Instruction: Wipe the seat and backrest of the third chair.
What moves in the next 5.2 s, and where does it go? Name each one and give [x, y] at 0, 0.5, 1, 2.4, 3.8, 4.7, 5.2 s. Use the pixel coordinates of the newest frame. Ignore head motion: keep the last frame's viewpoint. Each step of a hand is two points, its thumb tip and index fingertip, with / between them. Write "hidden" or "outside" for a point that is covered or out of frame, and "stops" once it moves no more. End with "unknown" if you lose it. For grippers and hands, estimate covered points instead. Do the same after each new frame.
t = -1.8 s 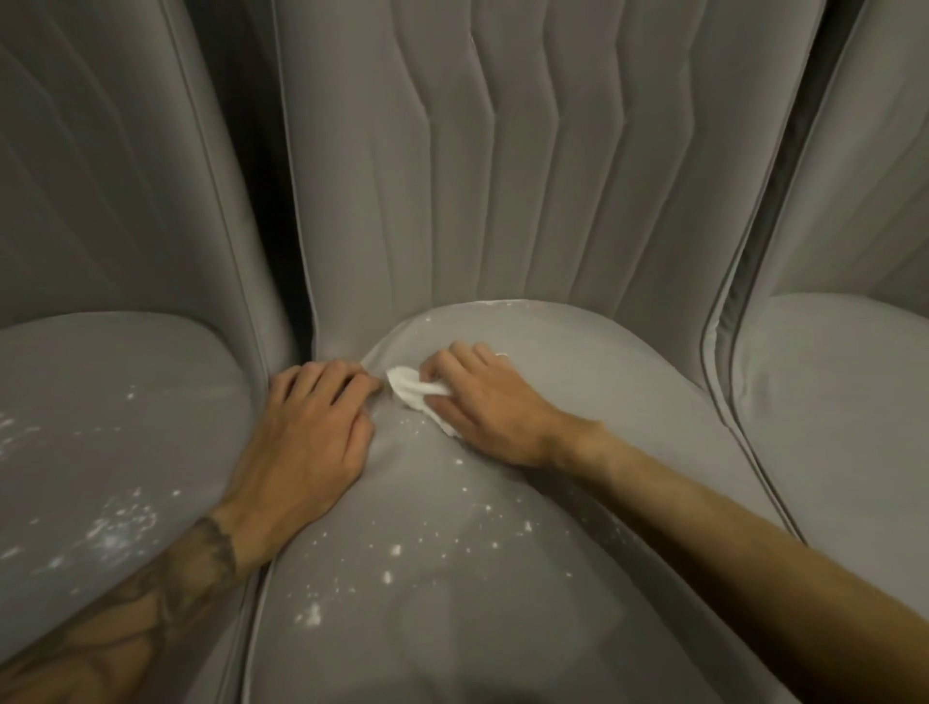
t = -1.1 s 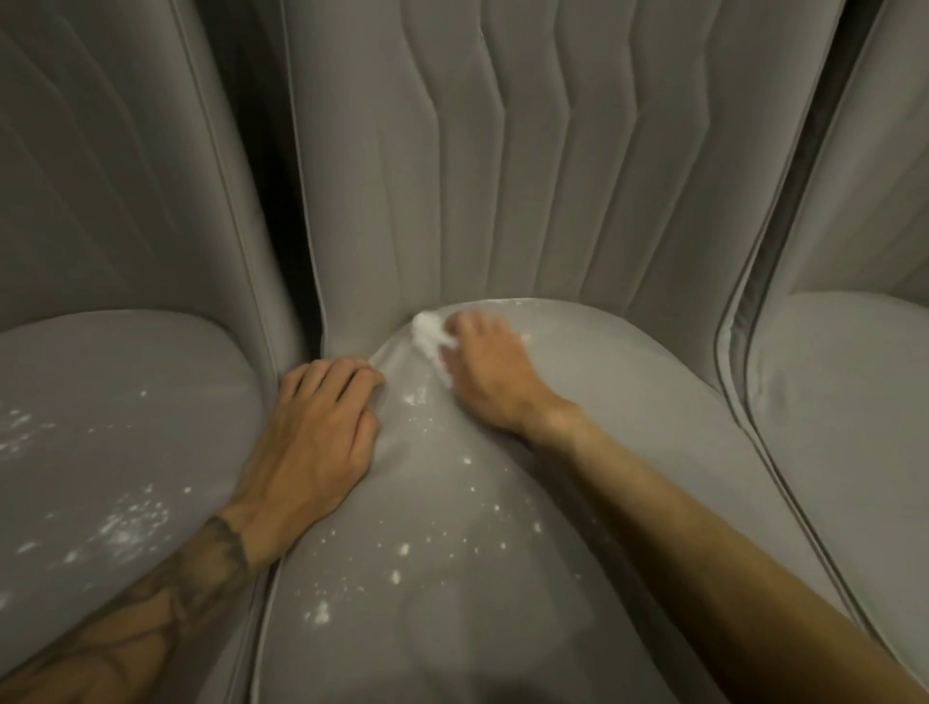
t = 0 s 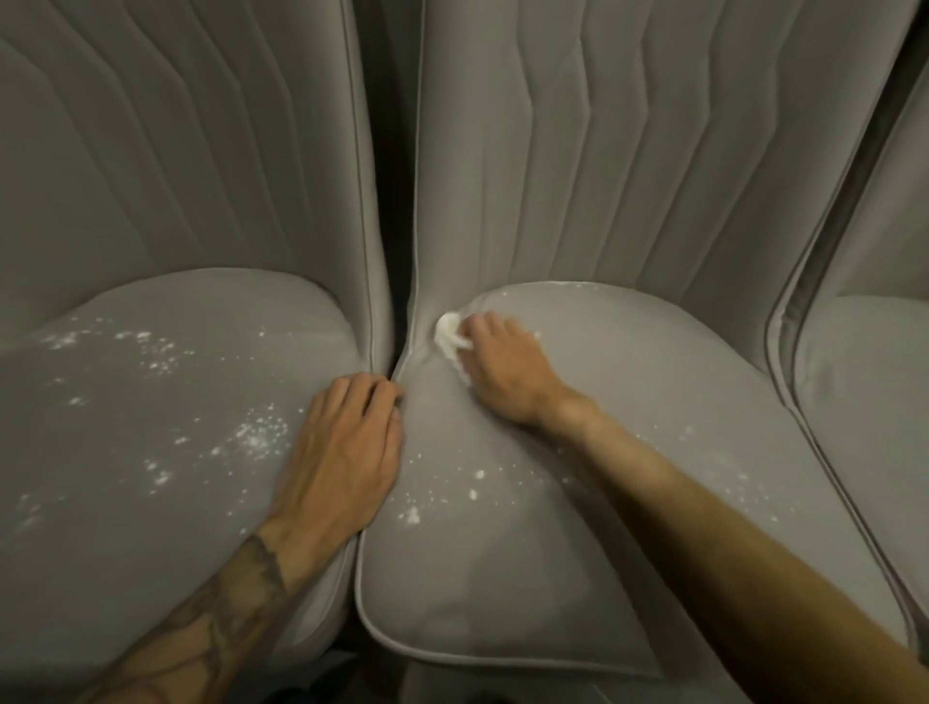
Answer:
crumpled white cleaning wipe: [454, 340] [446, 406] [567, 377] [661, 505] [589, 423] [411, 502] [393, 429]
left hand: [389, 412]/[396, 405] [383, 417]/[394, 407] [386, 417]/[392, 404] [388, 416]/[389, 403] [390, 416]/[392, 405] [337, 537]/[335, 505] [327, 531]/[324, 510]
right hand: [463, 350]/[466, 333] [457, 410]/[458, 392] [579, 382]/[583, 367] [677, 517]/[670, 503] [601, 434]/[605, 420] [420, 509]/[425, 486] [402, 427]/[411, 412]

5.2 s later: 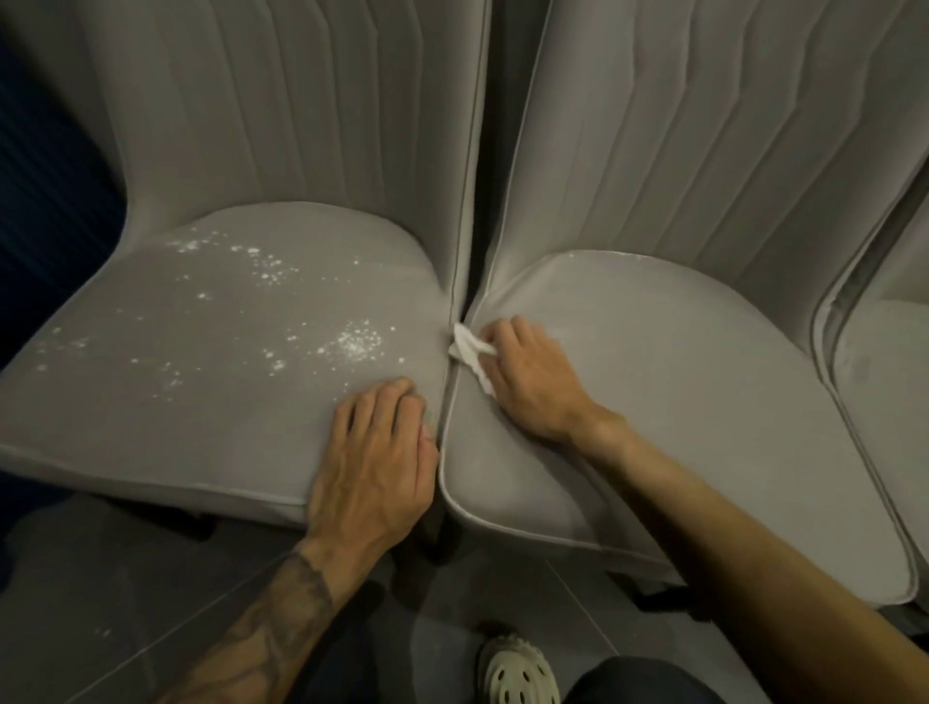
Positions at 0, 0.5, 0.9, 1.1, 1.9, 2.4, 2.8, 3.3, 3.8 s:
crumpled white cleaning wipe: [473, 353] [455, 439] [444, 506] [442, 497] [560, 275] [600, 245] [579, 246] [588, 251] [597, 251]
left hand: [419, 423]/[412, 409] [410, 419]/[404, 398] [404, 420]/[404, 398] [404, 420]/[405, 401] [435, 399]/[426, 378] [492, 310]/[488, 302] [488, 310]/[487, 295] stops
right hand: [483, 350]/[489, 341] [467, 444]/[467, 429] [453, 511]/[455, 488] [448, 498]/[449, 476] [573, 284]/[579, 273] [602, 256]/[602, 247] [591, 257]/[580, 245] [597, 257]/[599, 254] [612, 258]/[608, 255]

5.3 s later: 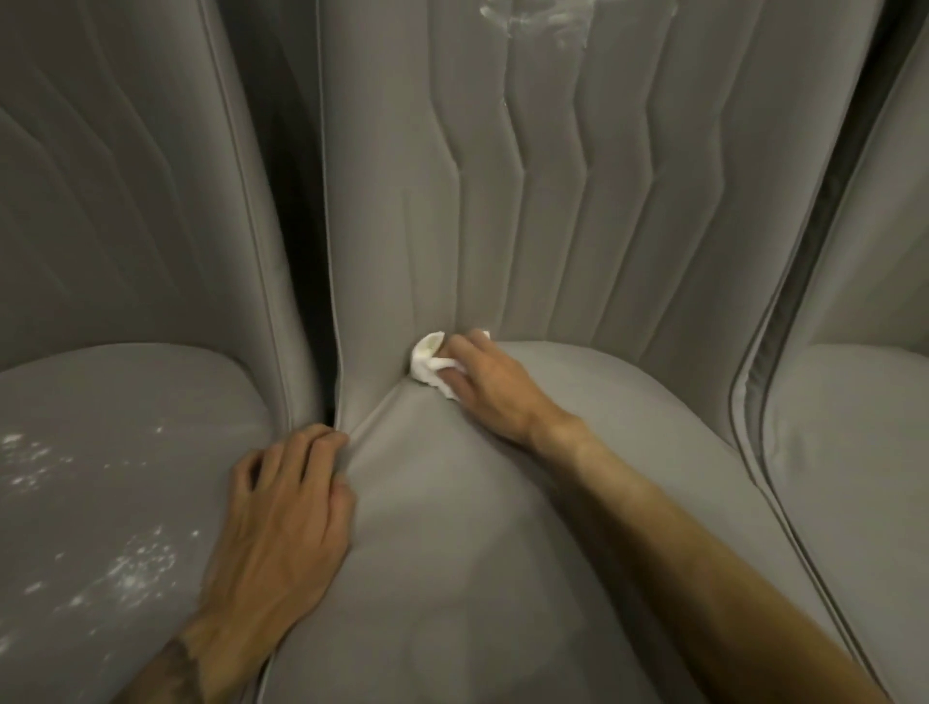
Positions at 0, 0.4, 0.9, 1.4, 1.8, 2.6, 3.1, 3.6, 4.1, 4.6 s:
crumpled white cleaning wipe: [436, 363] [506, 353] [587, 362] [382, 414] [390, 393] outside outside outside [629, 19] [599, 159]
left hand: [332, 482]/[336, 446] [337, 481]/[338, 445] [336, 482]/[339, 444] [334, 483]/[336, 450] [346, 461]/[345, 443] [403, 111]/[392, 31] stops
right hand: [440, 371]/[442, 370] [521, 357]/[527, 358] [601, 373]/[603, 374] [390, 419]/[390, 415] [403, 393]/[396, 393] [666, 20]/outside outside outside [626, 54]/[641, 45] [606, 183]/[615, 163]

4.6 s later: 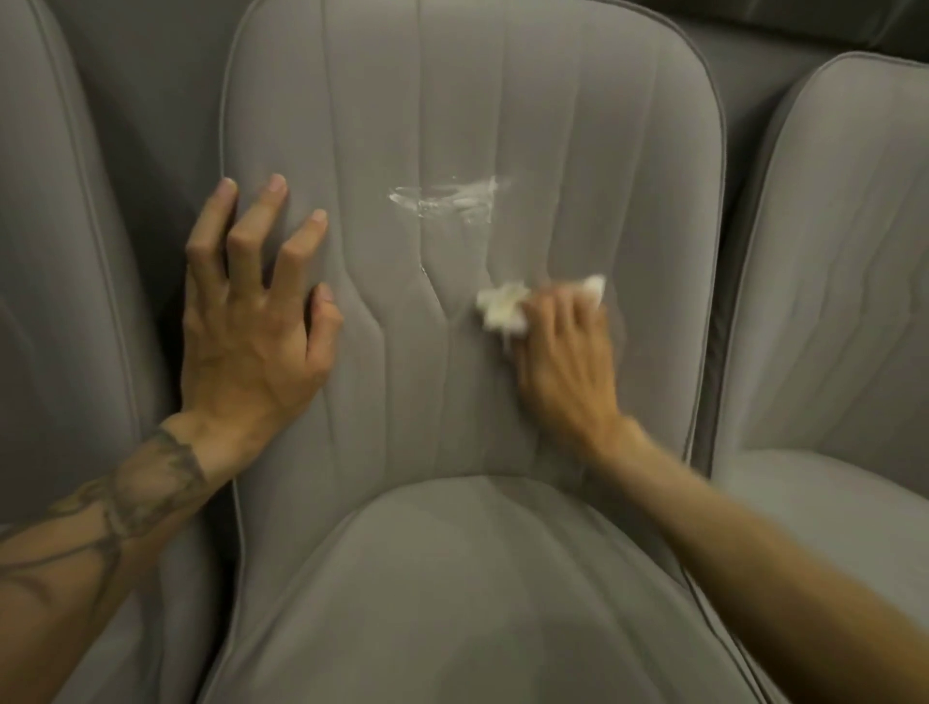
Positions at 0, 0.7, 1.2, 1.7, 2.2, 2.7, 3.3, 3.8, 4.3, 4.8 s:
crumpled white cleaning wipe: [514, 306] [523, 261] [529, 120] [423, 229] [456, 181] [481, 108] [423, 244] [424, 87] [422, 104] [435, 252]
left hand: [312, 280]/[300, 208] [310, 280]/[300, 209] [309, 283]/[300, 212] [307, 285]/[300, 212] [311, 285]/[303, 214] [307, 283]/[301, 213] [308, 285]/[304, 215] [311, 287]/[300, 228] [298, 287]/[286, 227] [300, 287]/[290, 227]
right hand: [524, 328]/[530, 310] [523, 278]/[540, 251] [528, 147]/[538, 137] [433, 256]/[438, 233] [464, 198]/[468, 179] [493, 127]/[496, 120] [435, 259]/[439, 238] [432, 124]/[438, 107] [423, 154]/[428, 132] [442, 265]/[447, 243]

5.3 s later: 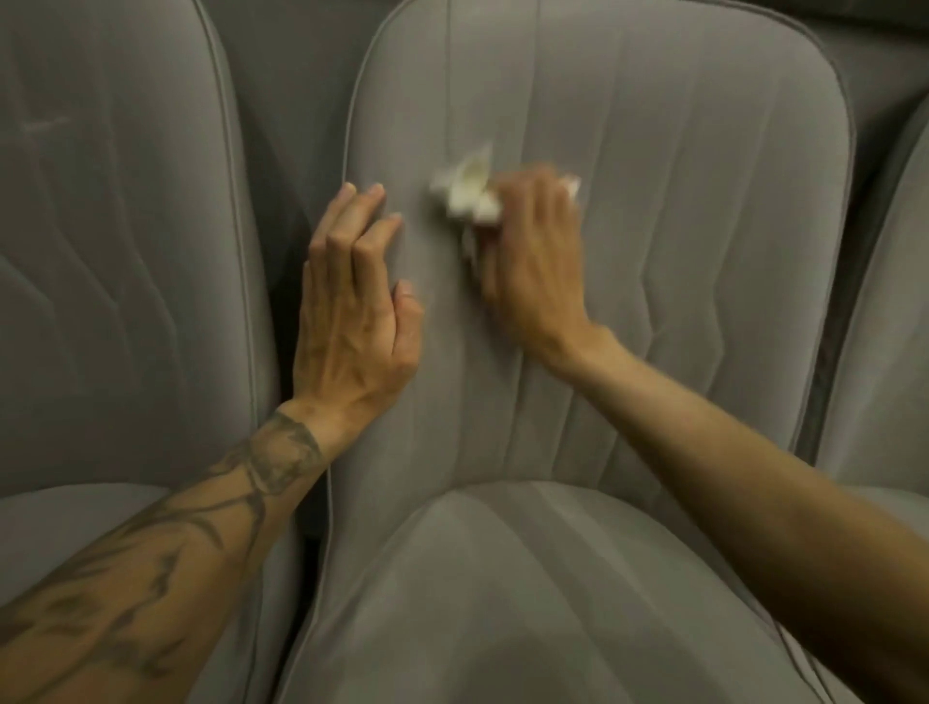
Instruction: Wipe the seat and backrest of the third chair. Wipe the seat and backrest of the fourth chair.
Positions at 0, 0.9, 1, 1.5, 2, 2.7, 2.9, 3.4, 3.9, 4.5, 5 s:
crumpled white cleaning wipe: [476, 195] [490, 287] [536, 209] [429, 332] [381, 436] [337, 579] [208, 600] [69, 679] [111, 561] [115, 533] [135, 494]
left hand: [393, 282]/[383, 216] [384, 392]/[364, 329] [388, 393]/[367, 330] [388, 393]/[371, 332] [357, 509]/[351, 428] [288, 680]/[304, 634] [83, 703]/[114, 651] outside outside outside outside
right hand: [480, 217]/[486, 201] [491, 301]/[502, 276] [535, 243]/[547, 221] [434, 347]/[437, 334] [391, 447]/[388, 432] [339, 590]/[344, 581] [211, 606]/[225, 604] [77, 699]/outside [99, 592]/[140, 586] [107, 552]/[155, 544] [133, 515]/[175, 501]

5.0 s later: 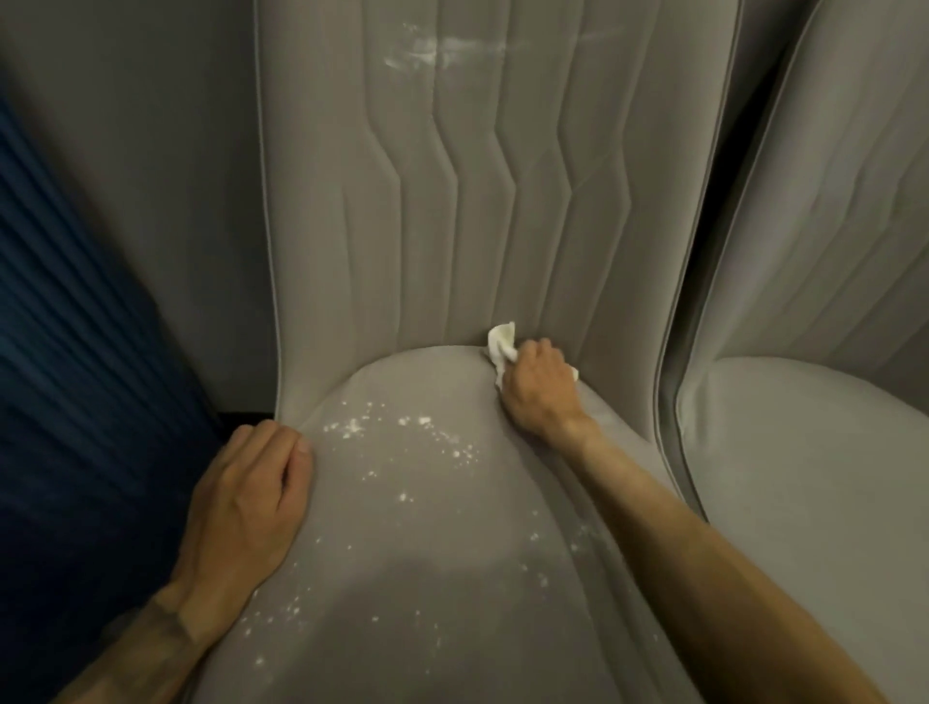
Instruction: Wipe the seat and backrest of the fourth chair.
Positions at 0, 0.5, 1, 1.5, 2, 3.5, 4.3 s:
crumpled white cleaning wipe: [505, 351] [493, 375] [475, 467] [541, 449] [566, 458] [568, 499] [491, 431]
right hand: [516, 364]/[532, 358] [499, 391]/[511, 386] [493, 482]/[507, 481] [553, 456]/[560, 450] [577, 471]/[587, 469] [585, 514]/[595, 511] [505, 442]/[516, 438]

